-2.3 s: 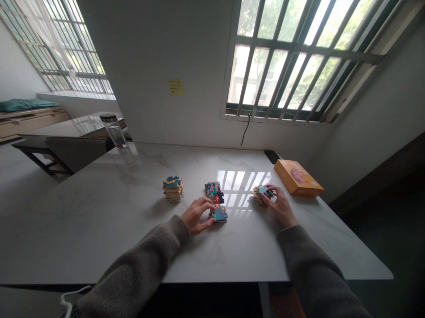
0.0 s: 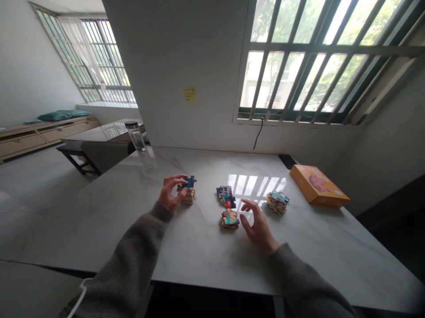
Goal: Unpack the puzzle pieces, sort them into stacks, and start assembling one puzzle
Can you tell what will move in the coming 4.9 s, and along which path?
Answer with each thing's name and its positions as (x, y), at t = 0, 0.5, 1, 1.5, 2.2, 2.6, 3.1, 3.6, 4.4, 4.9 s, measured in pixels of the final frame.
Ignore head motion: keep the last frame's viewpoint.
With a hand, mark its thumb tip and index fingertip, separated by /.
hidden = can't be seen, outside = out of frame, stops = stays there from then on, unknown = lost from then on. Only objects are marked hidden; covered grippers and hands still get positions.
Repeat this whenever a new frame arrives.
orange and green puzzle piece: (230, 216) (230, 216) (230, 216) (229, 216) (185, 180) stops
left hand: (186, 187)/(187, 185) (182, 187)/(184, 184) (181, 189)/(183, 181) (227, 226)/(230, 214) (181, 185)/(185, 181) (182, 187)/(186, 184) (195, 197)/(197, 196) (225, 223)/(226, 214) (222, 221)/(225, 214) (228, 211)/(227, 207)
right hand: (243, 215)/(243, 202) (245, 212)/(246, 199) (236, 220)/(231, 210) (232, 222)/(232, 212) (243, 217)/(240, 205) (244, 216)/(242, 204) (236, 222)/(230, 214) (233, 223)/(232, 211) (234, 226)/(234, 217) (233, 224)/(231, 217)

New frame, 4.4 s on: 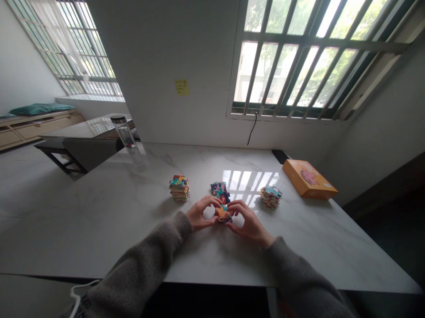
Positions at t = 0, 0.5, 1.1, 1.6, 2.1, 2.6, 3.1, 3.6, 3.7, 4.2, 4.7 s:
orange puzzle piece with teal tab: (223, 213) (224, 209) (272, 190) (271, 192) (272, 192) (272, 192) hidden hidden hidden hidden hidden
blue and red patterned puzzle piece: hidden hidden (224, 214) (224, 214) (224, 213) (227, 206) (274, 190) stops
left hand: (216, 218)/(219, 210) (222, 207)/(221, 203) (220, 217)/(222, 210) (219, 218)/(221, 209) (220, 219)/(220, 212) (221, 218)/(221, 207) (219, 222)/(220, 215) stops
right hand: (229, 223)/(228, 213) (227, 220)/(226, 213) (270, 194)/(270, 190) (274, 195)/(273, 190) (235, 217)/(231, 207) (234, 215)/(233, 205) (275, 194)/(277, 192) (270, 196)/(269, 193) (254, 203)/(251, 199) (227, 223)/(224, 213) (227, 220)/(224, 212)

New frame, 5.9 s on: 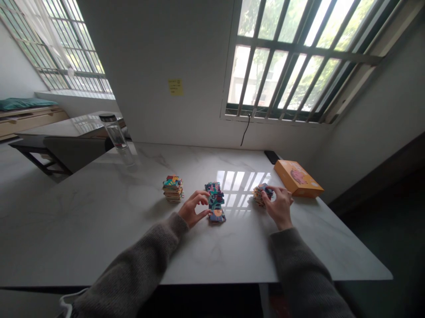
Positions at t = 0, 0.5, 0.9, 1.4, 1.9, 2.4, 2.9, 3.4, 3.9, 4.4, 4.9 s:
teal patterned puzzle piece: (216, 202) (215, 202) (199, 192) (172, 179) (173, 181) (172, 180) (172, 180) (172, 180) hidden hidden hidden
blue puzzle piece with orange circle: (217, 215) (217, 215) (217, 215) (217, 215) (217, 215) (217, 215) (217, 213) (213, 205) (171, 177) stops
left hand: (209, 209)/(206, 206) (209, 210)/(206, 207) (190, 200)/(188, 196) (164, 185)/(166, 182) (164, 185)/(165, 181) (208, 216)/(214, 210) (212, 221)/(214, 216) (204, 213)/(208, 209) (165, 183)/(165, 180) (166, 185)/(165, 180) (210, 222)/(213, 211)
right hand: (263, 191)/(266, 188) (239, 205)/(237, 196) (226, 210)/(223, 200) (229, 210)/(226, 200) (250, 199)/(245, 194) (233, 212)/(228, 208) (222, 221)/(220, 214) (226, 216)/(223, 206) (231, 211)/(227, 203) (230, 213)/(224, 206) (221, 221)/(217, 211)

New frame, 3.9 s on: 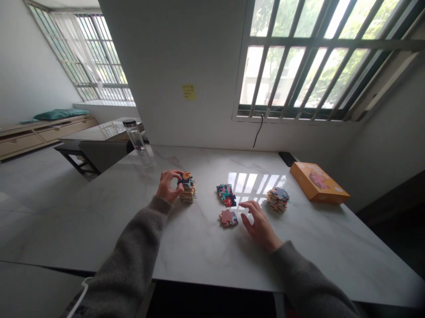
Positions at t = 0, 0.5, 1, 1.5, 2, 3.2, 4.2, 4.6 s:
red puzzle piece: (228, 217) (228, 217) (228, 217) (229, 213) (261, 191) (280, 193) hidden hidden
red puzzle piece with blue edges: hidden hidden hidden hidden (229, 218) (229, 211) (281, 191) (280, 192)
left hand: (180, 184)/(180, 181) (180, 185)/(180, 180) (222, 224)/(225, 213) (223, 220)/(223, 216) (226, 225)/(227, 209) (224, 221)/(225, 210) (224, 225)/(226, 217) (223, 224)/(225, 215)
right hand: (244, 214)/(239, 206) (243, 216)/(237, 209) (233, 224)/(229, 213) (235, 222)/(230, 212) (264, 201)/(264, 196) (238, 222)/(234, 210) (282, 196)/(283, 193) (281, 196)/(280, 193)

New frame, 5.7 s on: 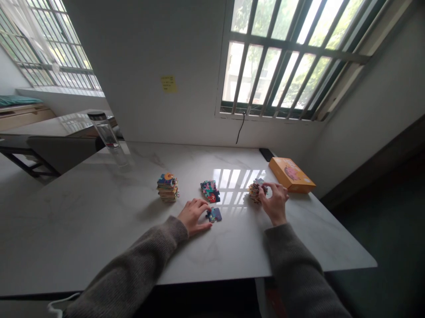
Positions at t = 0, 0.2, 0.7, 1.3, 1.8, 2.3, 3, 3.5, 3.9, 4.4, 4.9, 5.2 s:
dark blue and purple puzzle piece: (213, 215) (213, 215) (214, 214) (215, 213) (212, 205) (166, 175) (167, 178) (164, 177) (164, 177) (164, 177) hidden hidden
red and teal puzzle piece: hidden hidden hidden hidden (212, 215) (212, 215) (212, 215) (213, 215) (212, 215) (189, 186) (165, 176) (165, 177)
left hand: (209, 224)/(210, 212) (210, 224)/(211, 211) (209, 220)/(209, 212) (208, 213)/(213, 209) (209, 212)/(209, 205) (162, 181)/(164, 177) (160, 184)/(164, 179) (185, 197)/(189, 196) (210, 224)/(214, 212) (184, 194)/(188, 190) (160, 181)/(164, 178) (161, 182)/(166, 176)
right hand: (261, 188)/(263, 186) (260, 188)/(262, 186) (218, 221)/(213, 209) (221, 211)/(216, 208) (216, 202)/(216, 205) (218, 205)/(217, 197) (221, 205)/(219, 197) (218, 219)/(215, 209) (216, 214)/(216, 212) (220, 206)/(218, 198) (224, 205)/(220, 198) (225, 203)/(221, 197)

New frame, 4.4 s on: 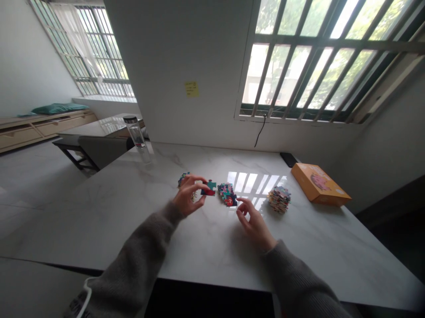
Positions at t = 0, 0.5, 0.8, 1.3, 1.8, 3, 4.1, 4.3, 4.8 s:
red and teal puzzle piece: (209, 188) (185, 176) stops
navy and red puzzle piece: (231, 201) (231, 201) (231, 201) (231, 198) (231, 197) (227, 205) (227, 204) (225, 200) (185, 174)
small pile of colorful puzzle pieces: (226, 192) (226, 192) (226, 192) (228, 193) (230, 200) (227, 210) stops
left hand: (203, 196)/(208, 192) (181, 181)/(185, 178) (182, 182)/(186, 177) (227, 199)/(228, 184) (226, 204)/(232, 192) (223, 211)/(224, 200) (225, 210)/(226, 207) (219, 205)/(221, 202) (180, 179)/(182, 176)
right hand: (238, 211)/(236, 202) (242, 210)/(238, 202) (244, 209)/(240, 202) (233, 202)/(230, 188) (232, 204)/(229, 190) (233, 211)/(230, 199) (234, 201)/(233, 199) (237, 198)/(234, 195) (241, 196)/(238, 192)

